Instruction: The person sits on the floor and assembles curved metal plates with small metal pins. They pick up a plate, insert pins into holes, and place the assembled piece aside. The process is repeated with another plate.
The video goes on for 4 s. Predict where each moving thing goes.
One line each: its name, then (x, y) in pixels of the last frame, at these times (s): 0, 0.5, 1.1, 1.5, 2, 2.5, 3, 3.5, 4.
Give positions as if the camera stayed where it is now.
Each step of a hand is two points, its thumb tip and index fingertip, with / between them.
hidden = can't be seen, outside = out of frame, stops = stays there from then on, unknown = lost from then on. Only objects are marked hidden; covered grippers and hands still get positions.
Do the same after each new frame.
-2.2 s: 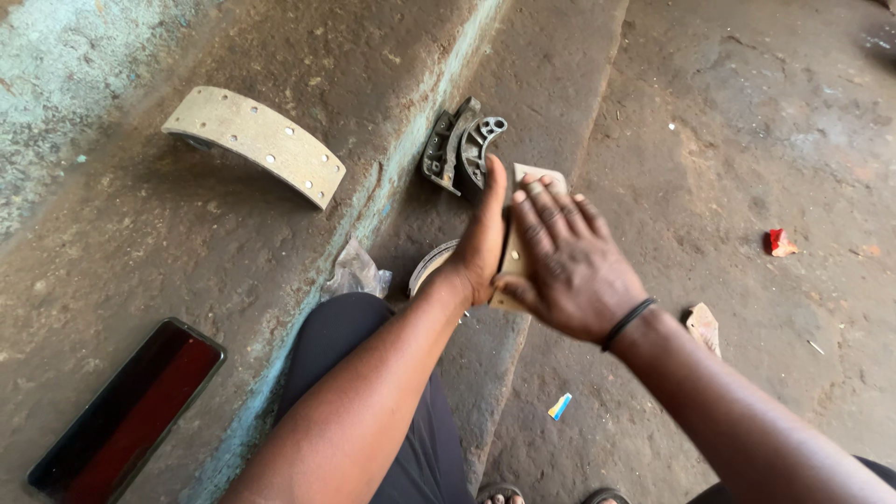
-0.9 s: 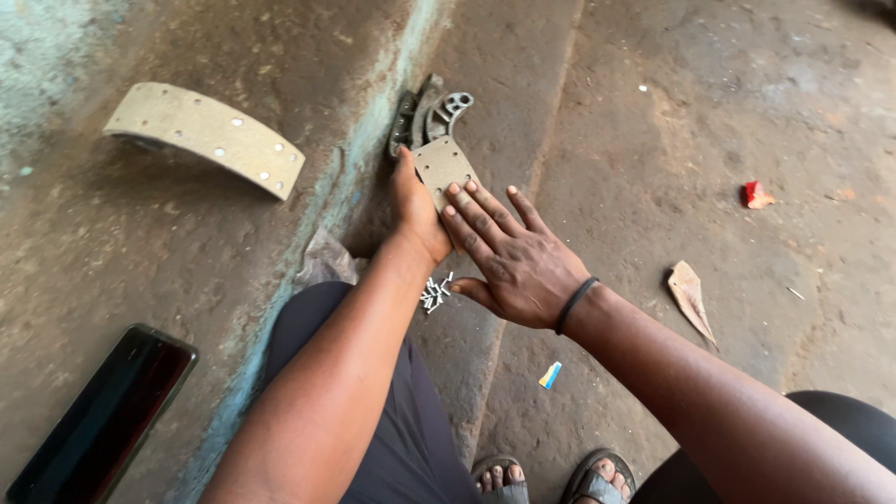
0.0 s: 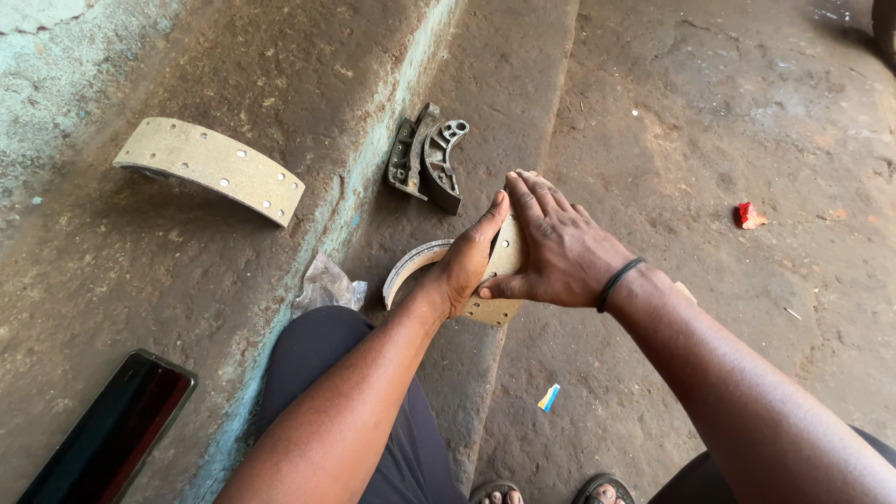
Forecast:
brake shoe with tan lining: (504, 252) (483, 239) (470, 215) (468, 216) (469, 216) (468, 215) (470, 216) (470, 215) (480, 203)
left hand: (498, 192)/(537, 210) (457, 176)/(510, 186) (419, 171)/(474, 177) (419, 173)/(475, 178) (420, 172)/(476, 180) (419, 172)/(475, 177) (419, 172)/(475, 178) (420, 173)/(475, 181) (439, 172)/(496, 185)
right hand: (483, 300)/(518, 177) (458, 291)/(480, 198) (443, 323)/(449, 225) (449, 320)/(451, 225) stops

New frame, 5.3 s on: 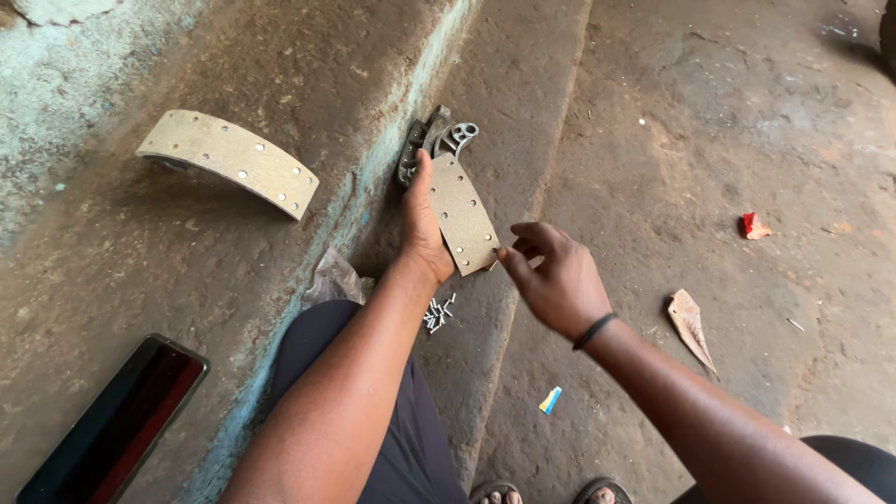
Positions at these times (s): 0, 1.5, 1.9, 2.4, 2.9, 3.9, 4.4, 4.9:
brake shoe with tan lining: (461, 214) (472, 213) (474, 200) (213, 146) (171, 201) (167, 208) stops
curved tan brake lining: hidden (410, 250) (410, 250) (410, 250) (410, 250) (410, 250) (464, 247) (449, 247)
curved tan brake lining: hidden (415, 257) (415, 257) (415, 257) (415, 257) (415, 257) (467, 255) (451, 257)
left hand: (417, 155)/(463, 160) (434, 177)/(467, 183) (476, 190)/(474, 189) (193, 135)/(205, 116) (137, 177)/(160, 177) (470, 187)/(438, 162) (461, 259)/(438, 237) (424, 182)/(392, 201)
right hand: (507, 255)/(513, 237) (489, 266)/(522, 263) (490, 254)/(516, 251) (532, 203)/(546, 194) (508, 219)/(516, 221) (496, 257)/(495, 256) (477, 301)/(473, 296) (475, 297)/(484, 295)

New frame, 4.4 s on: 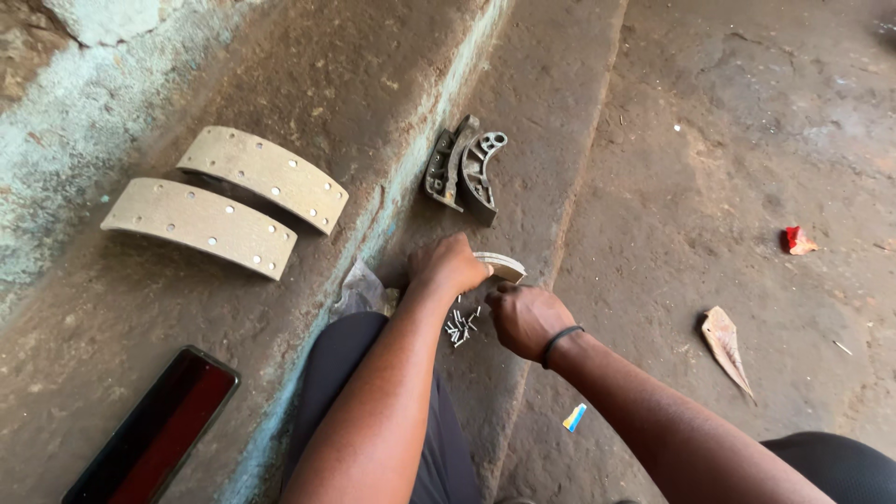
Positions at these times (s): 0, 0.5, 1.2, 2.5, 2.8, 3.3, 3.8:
bare grey metal brake shoe: (447, 162) (448, 158) (523, 187) (451, 221) (450, 221) (451, 223) (452, 215)
curved tan brake lining: (490, 260) (474, 258) hidden (490, 257) (497, 234) (493, 271) (555, 176)
curved tan brake lining: (493, 269) (476, 268) hidden hidden (496, 241) (490, 281) (497, 279)
left hand: (486, 270)/(462, 245) (450, 190)/(417, 209) (492, 235)/(506, 244) (413, 168)/(442, 165) (406, 165)/(442, 163) stops
right hand: (501, 313)/(497, 307) (499, 310)/(508, 307) (530, 214)/(518, 227) (497, 261)/(512, 264) (522, 267)/(535, 260) (499, 302)/(513, 286) (531, 240)/(578, 206)

